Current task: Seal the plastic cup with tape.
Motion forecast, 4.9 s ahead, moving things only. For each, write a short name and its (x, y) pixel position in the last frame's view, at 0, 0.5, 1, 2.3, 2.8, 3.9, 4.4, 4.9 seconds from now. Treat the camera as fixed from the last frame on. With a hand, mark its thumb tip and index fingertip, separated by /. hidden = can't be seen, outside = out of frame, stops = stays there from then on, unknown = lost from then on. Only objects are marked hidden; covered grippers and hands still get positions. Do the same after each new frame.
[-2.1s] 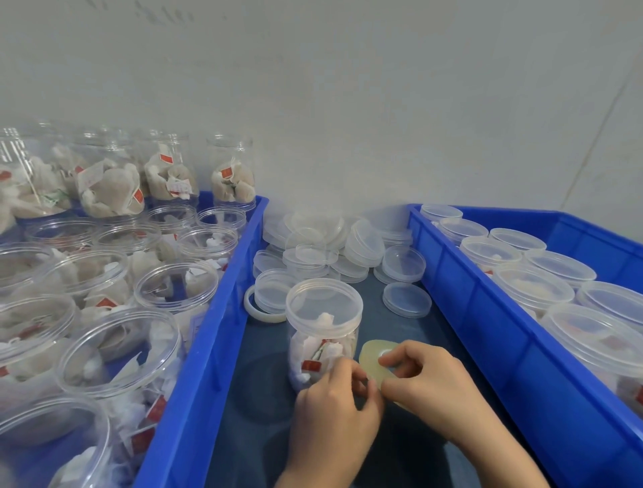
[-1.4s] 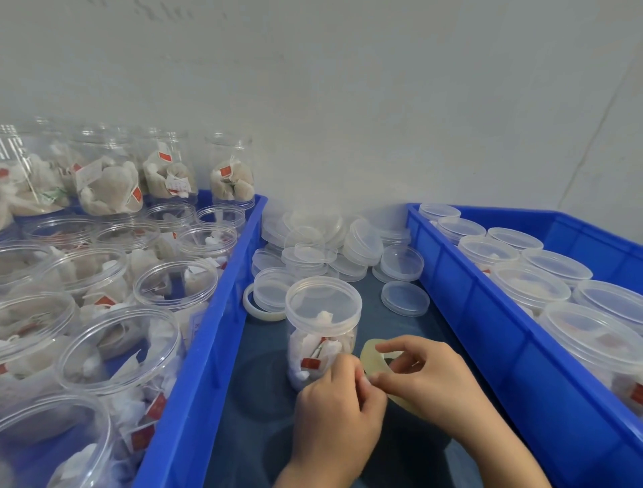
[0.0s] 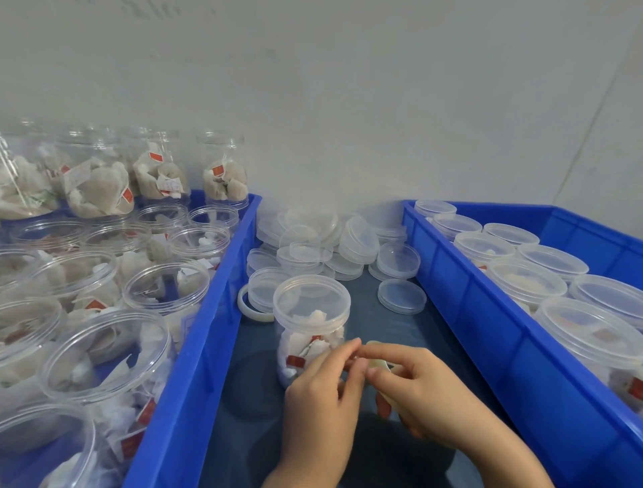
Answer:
clear plastic cup of tea bags with lid: (311, 328) (311, 328) (311, 328) (309, 333) (320, 334) (324, 365) (337, 378) (362, 383)
roll of clear yellowish tape: (380, 364) (379, 381) (391, 331) (393, 319) (410, 316) (389, 327) (404, 330) (399, 313)
left hand: (363, 361)/(364, 336) (347, 347)/(344, 354) (302, 326)/(281, 328) (301, 316)/(253, 278) (317, 323)/(302, 297) (327, 318)/(301, 284) (334, 331)/(319, 293) (366, 337)/(349, 284)
right hand: (360, 360)/(339, 351) (359, 439)/(350, 322) (368, 343)/(389, 283) (360, 331)/(394, 291) (377, 317)/(406, 295) (400, 315)/(383, 299) (433, 300)/(409, 305) (422, 306)/(400, 314)

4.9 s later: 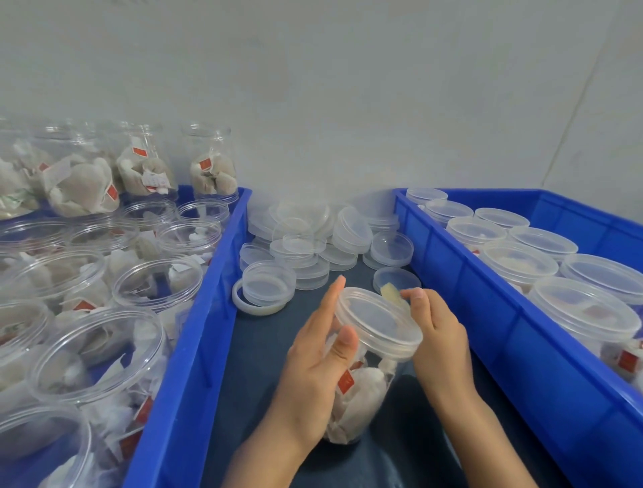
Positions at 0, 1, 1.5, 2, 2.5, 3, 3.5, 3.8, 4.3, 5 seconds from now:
clear plastic cup of tea bags with lid: (364, 367) (329, 337) (290, 318) (363, 357) (382, 385) (358, 356) (345, 359) (325, 353) (324, 355) (374, 374)
roll of clear yellowish tape: (396, 299) (390, 321) (421, 288) (396, 294) (390, 293) (383, 292) (409, 292) (418, 295) (410, 302) (382, 290)
left hand: (365, 322)/(345, 271) (373, 355)/(286, 273) (333, 343)/(261, 271) (394, 389)/(345, 280) (374, 338)/(370, 287) (426, 387)/(333, 281) (366, 350)/(340, 296) (368, 331)/(317, 290) (353, 342)/(320, 288) (395, 377)/(371, 308)
right hand: (419, 291)/(396, 300) (381, 333)/(371, 296) (425, 308)/(421, 287) (411, 310)/(393, 297) (387, 318)/(387, 309) (373, 317)/(378, 285) (418, 306)/(421, 303) (435, 301)/(432, 302) (430, 306)/(428, 312) (391, 321)/(400, 324)

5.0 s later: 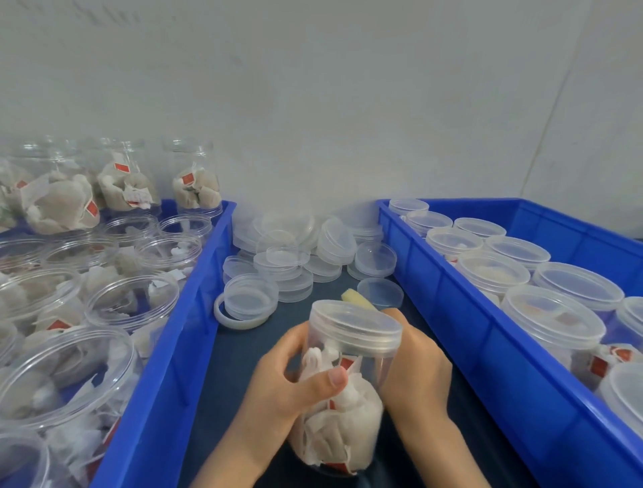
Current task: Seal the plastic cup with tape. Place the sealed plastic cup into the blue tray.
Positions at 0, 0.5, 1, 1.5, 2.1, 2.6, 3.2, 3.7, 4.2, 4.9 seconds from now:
clear plastic cup of tea bags with lid: (345, 388) (300, 358) (299, 395) (330, 399) (353, 384) (337, 391) (281, 401) (331, 416) outside (638, 255)
roll of clear yellowish tape: (360, 302) (350, 330) (363, 310) (368, 319) (386, 367) (366, 359) (413, 334) (399, 362) stops
left hand: (361, 391)/(345, 321) (349, 373)/(282, 301) (294, 335)/(285, 308) (323, 379)/(316, 297) (409, 384)/(365, 289) (377, 355)/(346, 319) (369, 335)/(362, 331) (303, 363)/(295, 351) (597, 105)/(535, 116) (620, 263)/(607, 230)
right hand: (369, 332)/(378, 336) (340, 350)/(344, 330) (369, 331)/(365, 309) (364, 328)/(371, 335) (366, 388)/(354, 304) (361, 354)/(338, 324) (363, 343)/(363, 306) (302, 425)/(313, 335) (612, 217)/(636, 117) (639, 259)/(636, 226)

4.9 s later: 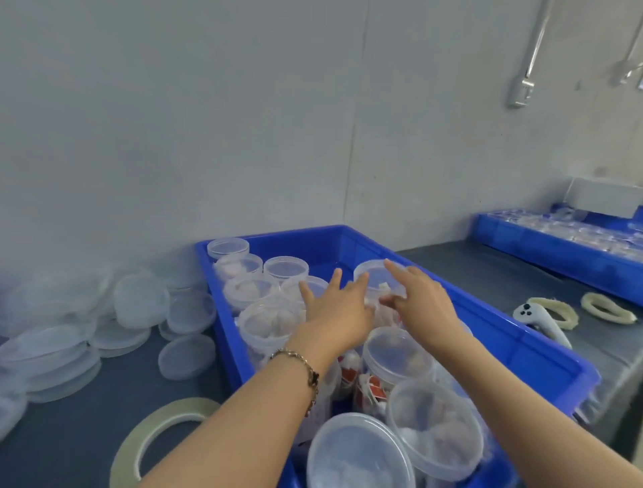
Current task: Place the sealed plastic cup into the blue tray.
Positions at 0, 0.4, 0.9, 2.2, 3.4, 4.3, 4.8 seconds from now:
clear plastic cup of tea bags with lid: (380, 290) (358, 310) stops
clear plastic cup of tea bags with white label: outside outside outside outside outside outside (22, 474)
translucent round plastic lid: (187, 356) (187, 356) (187, 356) (187, 356) (1, 443) outside outside
left hand: (370, 298)/(365, 267) (316, 301)/(312, 291) outside outside outside (52, 468)/outside (61, 470)/(11, 434)
right hand: (383, 292)/(382, 262) (347, 275)/(349, 285) outside outside outside outside outside

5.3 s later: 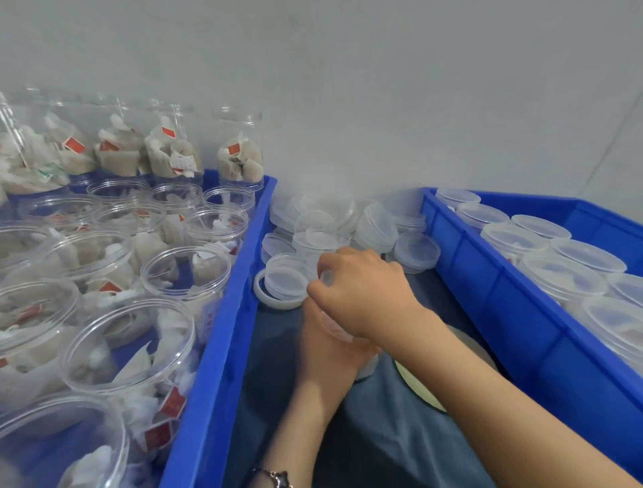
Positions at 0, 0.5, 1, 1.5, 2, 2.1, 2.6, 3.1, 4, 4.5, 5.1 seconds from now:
roll of clear yellowish tape: (444, 368) (446, 361) (424, 360) (432, 359) (460, 322) (464, 316) (463, 314) (453, 317) (449, 319) (457, 312) (430, 315)
clear plastic cup of tea bags with white label: (347, 332) (357, 309) (352, 313) (352, 313) (352, 313) (352, 313) (352, 313) (352, 315) (356, 316) (361, 319) (432, 373)
translucent round plastic lid: (340, 287) (358, 278) (356, 281) (356, 281) (356, 281) (356, 281) (356, 281) (358, 280) (362, 282) (380, 278) (465, 307)
left hand: (381, 329)/(357, 301) (402, 321)/(341, 280) (414, 354)/(408, 332) (407, 335)/(395, 348) (328, 305)/(319, 312) (325, 307)/(315, 309) (325, 306)/(317, 309) (324, 295)/(310, 305) (336, 310)/(316, 312) (405, 346)/(350, 280) (453, 397)/(428, 305)
right hand: (312, 275)/(318, 271) (386, 375)/(406, 338) (436, 315)/(423, 350) (421, 337)/(405, 332) (447, 326)/(455, 314) (443, 323)/(457, 304) (439, 315)/(468, 288) (435, 317)/(458, 294) (434, 316)/(449, 308) (460, 317)/(472, 313) (427, 321)/(451, 313)

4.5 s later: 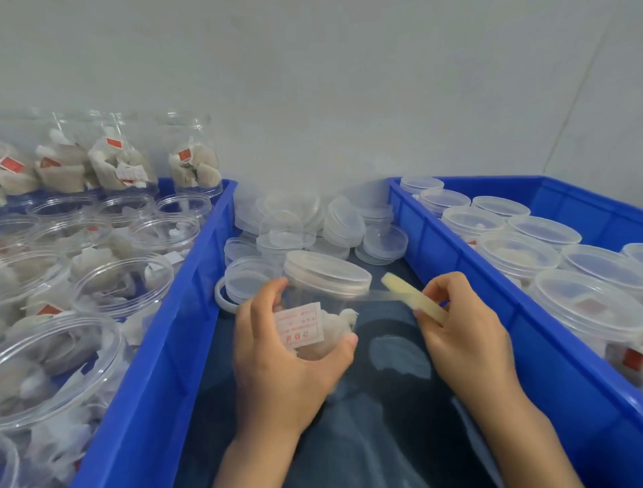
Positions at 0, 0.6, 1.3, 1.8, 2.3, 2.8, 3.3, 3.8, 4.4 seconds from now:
roll of clear yellowish tape: (416, 299) (389, 305) (388, 281) (374, 310) (394, 300) (363, 286) (378, 337) (426, 297) (384, 290)
clear plastic cup of tea bags with white label: (316, 317) (386, 364) (367, 337) (317, 355) (320, 374) (336, 358) (316, 368) (319, 382) (288, 367)
translucent round plastic lid: (328, 272) (408, 293) (387, 301) (318, 296) (321, 299) (343, 317) (337, 312) hidden hidden
left hand: (357, 340)/(293, 278) (392, 388)/(372, 295) (404, 374)/(356, 269) (363, 345)/(304, 281) (341, 344)/(331, 307) (370, 392)/(304, 249) (363, 331)/(345, 266) (375, 312)/(343, 270) (333, 299)/(312, 279)
right hand: (418, 304)/(427, 299) (386, 312)/(407, 301) (382, 304)/(406, 309) (362, 322)/(356, 279) (386, 304)/(411, 322) (362, 312)/(359, 269) (358, 346)/(340, 277) (372, 320)/(349, 296) (341, 277)/(328, 291)

